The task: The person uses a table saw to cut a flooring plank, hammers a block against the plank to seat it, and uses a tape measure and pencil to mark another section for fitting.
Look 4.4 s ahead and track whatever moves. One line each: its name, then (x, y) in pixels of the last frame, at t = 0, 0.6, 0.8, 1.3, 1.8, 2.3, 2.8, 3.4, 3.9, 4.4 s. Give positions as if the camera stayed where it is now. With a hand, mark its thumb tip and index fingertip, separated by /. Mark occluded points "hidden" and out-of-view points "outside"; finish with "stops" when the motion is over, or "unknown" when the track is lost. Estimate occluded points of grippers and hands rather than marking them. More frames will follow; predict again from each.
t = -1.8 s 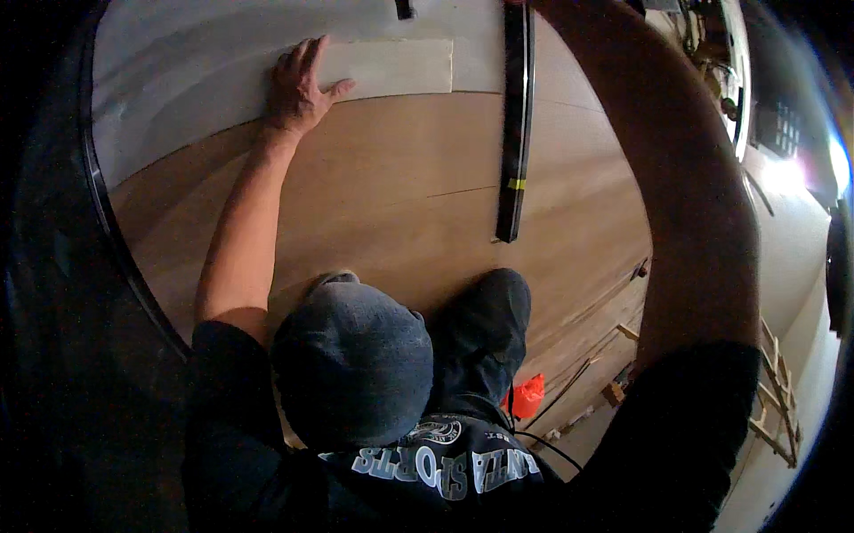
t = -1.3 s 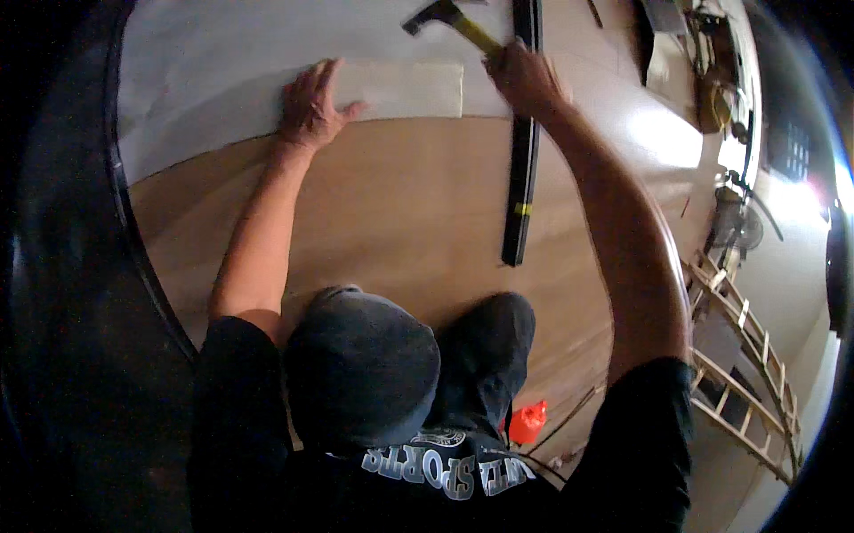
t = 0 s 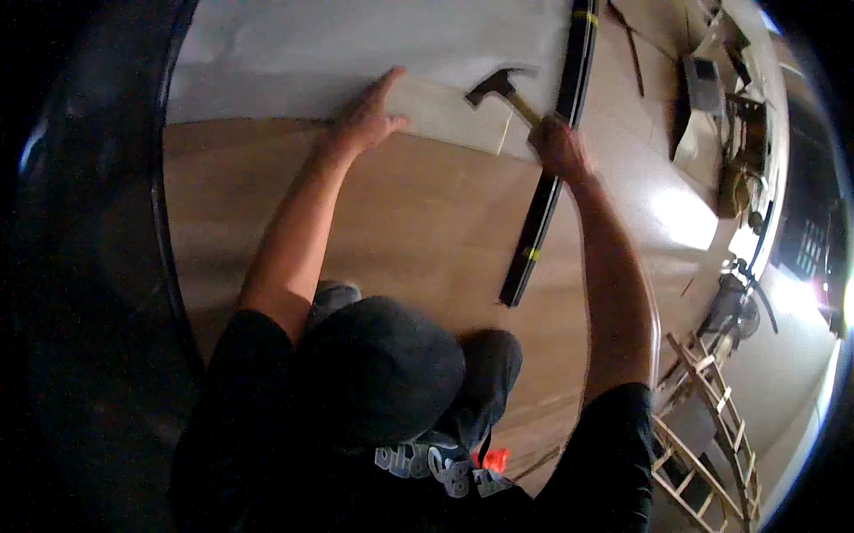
claw hammer with yellow handle: (520, 105) (489, 87) (478, 81) (483, 83) (509, 61) (512, 63) (490, 50) (380, 21) (380, 3) (445, 14)
white rectangular tapping block: (440, 112) (446, 109) (445, 110) (444, 110) (441, 116) (441, 105) (364, 98) (365, 90) stops
left hand: (407, 116)/(398, 68) (411, 115)/(403, 64) (402, 115)/(393, 63) (410, 118)/(405, 66) (402, 129)/(421, 71) (404, 132)/(429, 69) (314, 121)/(330, 66) (343, 86)/(332, 54) (345, 84)/(333, 52) (338, 89)/(329, 56)
right hand: (532, 132)/(542, 128) (574, 33)/(568, 24) (555, 68)/(533, 60) (557, 76)/(537, 61) (567, 69)/(557, 51) (565, 80)/(562, 70) (562, 85)/(563, 68) (483, 27)/(468, 7) (482, 27)/(467, 9) (530, 53)/(524, 28)

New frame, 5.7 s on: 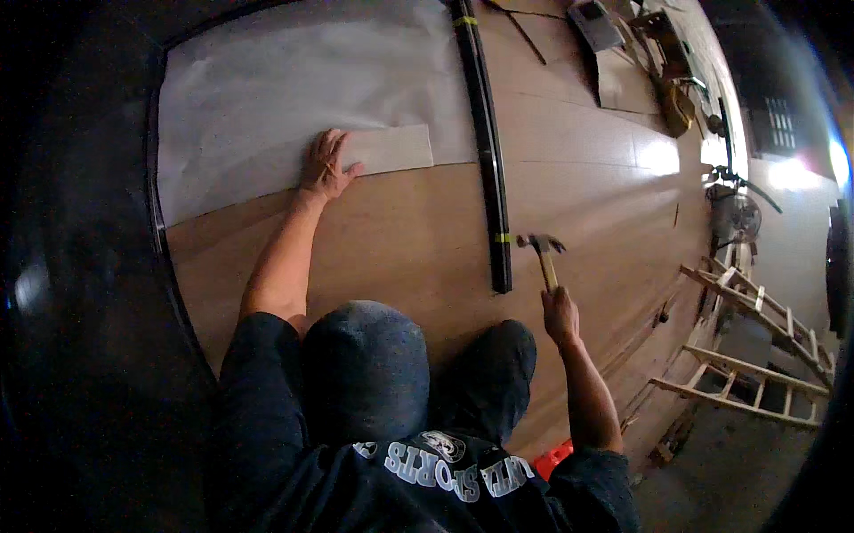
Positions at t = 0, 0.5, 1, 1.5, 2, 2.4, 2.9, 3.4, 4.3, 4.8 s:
claw hammer with yellow handle: (547, 266) (518, 401) (525, 391) (531, 380) stops
white rectangular tapping block: (379, 149) (345, 186) (273, 294) hidden hidden hidden hidden hidden hidden hidden
black trim strips bundled with yellow tape: (486, 140) (486, 140) (486, 140) (530, 170) (524, 159) (523, 156) (526, 153) (515, 157) stops
left hand: (367, 166)/(358, 132) (312, 206)/(304, 195) (258, 325)/(254, 317) (247, 348)/(243, 339) (249, 365)/(245, 356) (253, 364)/(249, 356) (253, 367)/(249, 358) (244, 375)/(240, 366) (239, 368)/(237, 359) (262, 285)/(260, 267)
right hand: (547, 299)/(557, 302) (510, 406)/(507, 413) (542, 331)/(541, 330) (496, 280)/(512, 267) (504, 272)/(503, 268) (503, 274)/(502, 272) (505, 275)/(507, 272) (502, 271)/(504, 267) (541, 274)/(537, 272) (552, 290)/(554, 293)

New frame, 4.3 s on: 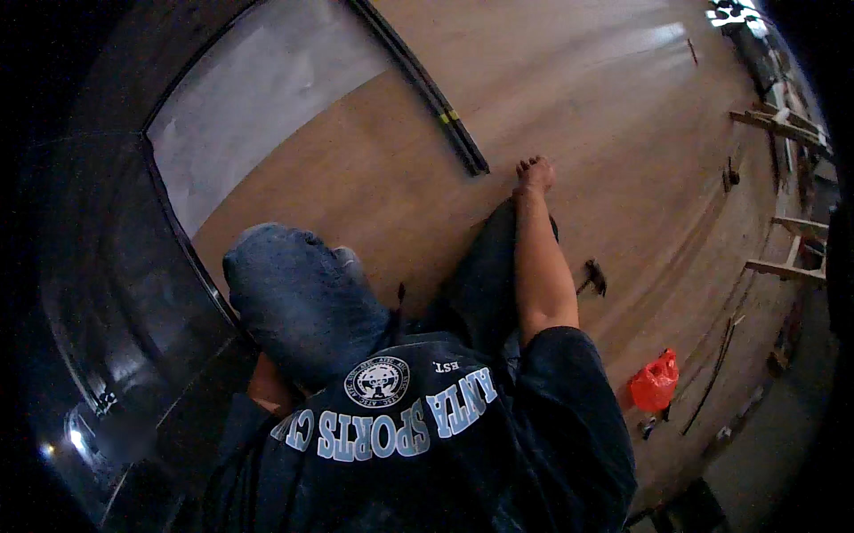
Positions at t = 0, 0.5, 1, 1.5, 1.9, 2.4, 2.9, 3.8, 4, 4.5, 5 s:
black trim strips bundled with yellow tape: (408, 64) (408, 64) (408, 64) (408, 64) (408, 64) (396, 48) stops
left hand: (278, 355)/(276, 348) (230, 271)/(226, 259) (359, 122)/(361, 81) (376, 248)/(354, 222) (392, 284)/(373, 252) (366, 310)/(345, 285) (361, 314)/(341, 290) (357, 312)/(337, 286) stops
right hand: (536, 154)/(530, 154) (560, 167)/(567, 171) (571, 174)/(587, 172) (570, 189)/(587, 185) (568, 183)/(585, 178) (482, 177)/(479, 154) (477, 179)/(468, 155) (476, 181)/(466, 156) (473, 190)/(465, 154) (472, 181)/(460, 156) (468, 179)/(462, 153)

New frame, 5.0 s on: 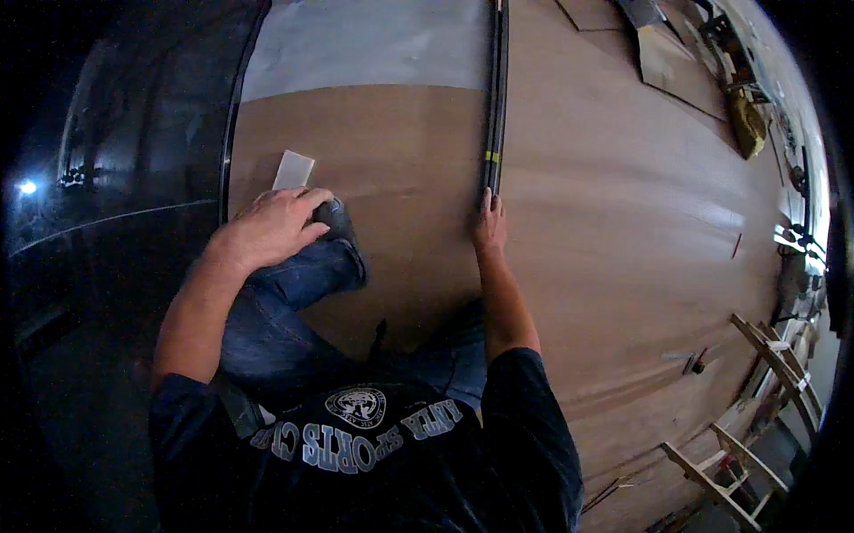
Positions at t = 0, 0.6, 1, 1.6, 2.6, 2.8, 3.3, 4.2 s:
left hand: (322, 229)/(325, 199) (321, 226)/(328, 194) (323, 218)/(331, 186) (330, 225)/(328, 203) (331, 221)/(330, 201) (346, 214)/(345, 196) (354, 216)/(361, 198) (339, 226)/(339, 203)
right hand: (480, 212)/(490, 189) (522, 269)/(545, 261) (507, 285)/(520, 287) (511, 286)/(523, 282) (511, 283)/(518, 284) (527, 281)/(533, 281) (527, 272)/(537, 275) (517, 287)/(522, 283)

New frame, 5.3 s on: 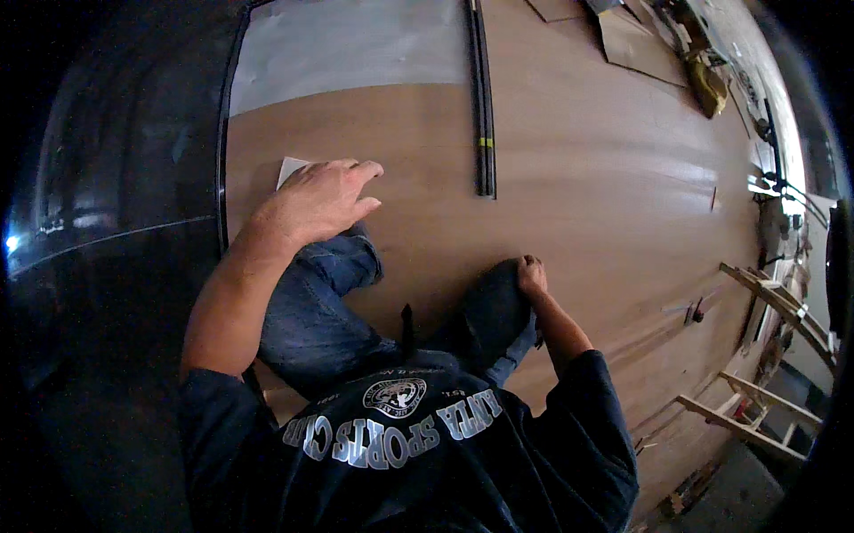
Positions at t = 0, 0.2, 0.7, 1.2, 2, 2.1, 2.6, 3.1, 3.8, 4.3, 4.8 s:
claw hammer with yellow handle: hidden hidden (547, 332) (522, 336) (577, 336) stops
red and black tape measure: (698, 316) (698, 316) (698, 316) (698, 316) (698, 316) (698, 316) (698, 316) (698, 316) (698, 316) (678, 334) (591, 360)
left hand: (373, 201)/(371, 170) (372, 198)/(373, 166) (375, 181)/(381, 155) (381, 174)/(385, 148) (418, 159)/(413, 135) (440, 154)/(437, 130) (508, 213)/(517, 197) (609, 257)/(620, 249) (633, 253)/(644, 241) (638, 255)/(649, 242) (633, 269)/(637, 260)
right hand: (522, 258)/(525, 258) (519, 261)/(522, 257) (544, 334)/(545, 332) (492, 341)/(489, 341) (550, 349)/(550, 349) (536, 353)/(537, 353) (458, 380)/(458, 379) (520, 389)/(523, 388) (696, 318)/(707, 314) (668, 336)/(675, 337) (590, 355)/(590, 364)

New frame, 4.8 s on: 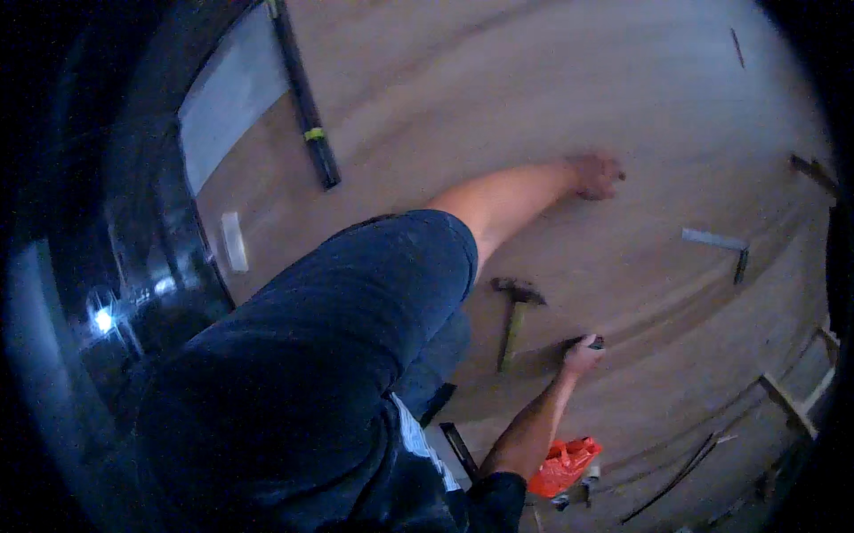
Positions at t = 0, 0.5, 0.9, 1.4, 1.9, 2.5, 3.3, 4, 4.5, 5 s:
red and black tape measure: (591, 345) (453, 351) (213, 372) (187, 369) (170, 377) (185, 247) (203, 156) (233, 107) (242, 126) (243, 126)
left hand: (610, 198)/(620, 180) (262, 307)/(269, 299) (249, 365)/(273, 341) (221, 352)/(229, 332) (162, 255)/(167, 249) (203, 224)/(209, 222) (213, 210)/(216, 211) (205, 193)/(200, 207) (218, 192)/(206, 201) (213, 188)/(200, 197)
right hand: (594, 336)/(602, 347) (482, 323)/(484, 315) (255, 374)/(258, 337) (234, 365)/(211, 330) (370, 327)/(371, 309) (235, 206)/(251, 201) (248, 129)/(260, 124) (286, 95)/(299, 91) (261, 120)/(272, 119) (261, 117)/(272, 116)

